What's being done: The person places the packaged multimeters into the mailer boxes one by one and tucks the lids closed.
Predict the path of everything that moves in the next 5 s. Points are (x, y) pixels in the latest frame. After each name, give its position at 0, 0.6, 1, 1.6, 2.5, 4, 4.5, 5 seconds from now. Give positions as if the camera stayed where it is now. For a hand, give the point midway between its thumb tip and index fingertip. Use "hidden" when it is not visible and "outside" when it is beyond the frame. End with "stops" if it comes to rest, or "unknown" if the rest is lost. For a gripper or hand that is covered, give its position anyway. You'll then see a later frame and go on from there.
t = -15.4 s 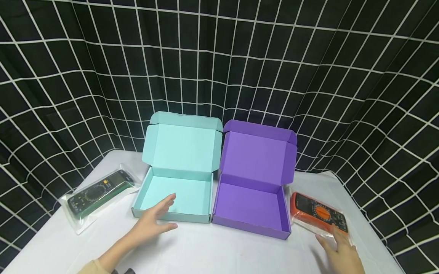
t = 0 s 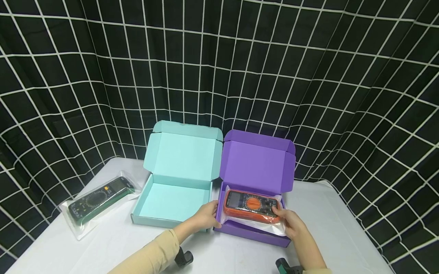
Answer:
left hand: (225, 214) (225, 214) (225, 215) (225, 214) (226, 214) (224, 174) (227, 175) (225, 180)
right hand: (275, 210) (274, 212) (274, 213) (277, 212) (276, 209) (293, 186) (301, 192) (302, 196)

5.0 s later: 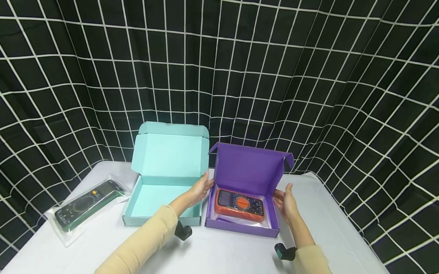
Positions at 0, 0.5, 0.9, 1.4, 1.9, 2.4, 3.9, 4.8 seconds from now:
purple mailer box: (246, 189) (246, 190) (245, 191) (246, 191) (244, 196) (243, 201) (242, 207) (244, 207)
left hand: (214, 177) (213, 179) (216, 179) (213, 175) (213, 179) (211, 182) (212, 199) (213, 212)
right hand: (288, 188) (287, 193) (285, 194) (298, 188) (296, 192) (295, 198) (293, 209) (289, 223)

